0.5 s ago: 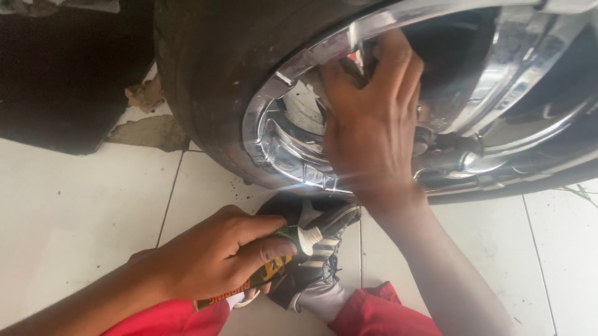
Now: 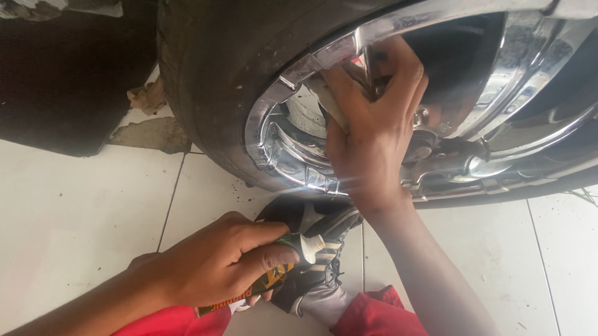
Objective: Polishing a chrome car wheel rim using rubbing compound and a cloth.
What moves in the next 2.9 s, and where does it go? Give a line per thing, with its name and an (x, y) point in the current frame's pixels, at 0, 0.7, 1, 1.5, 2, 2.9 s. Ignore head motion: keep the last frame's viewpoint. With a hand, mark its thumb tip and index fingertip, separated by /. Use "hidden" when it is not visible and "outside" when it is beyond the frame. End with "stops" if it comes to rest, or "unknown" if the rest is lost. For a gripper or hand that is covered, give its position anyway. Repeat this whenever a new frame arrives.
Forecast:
small beige polishing cloth: (325, 95) (341, 110) (333, 98) (337, 106) (341, 117) (365, 130)
left hand: (294, 254)/(277, 272) (295, 254)/(284, 270) (294, 253)/(281, 270) (293, 254)/(291, 268) (287, 257)/(281, 273) (291, 259)/(289, 274)
right hand: (341, 109)/(329, 72) (355, 113)/(347, 88) (349, 97)/(336, 73) (343, 120)/(342, 82) (358, 130)/(350, 102) (358, 123)/(365, 114)

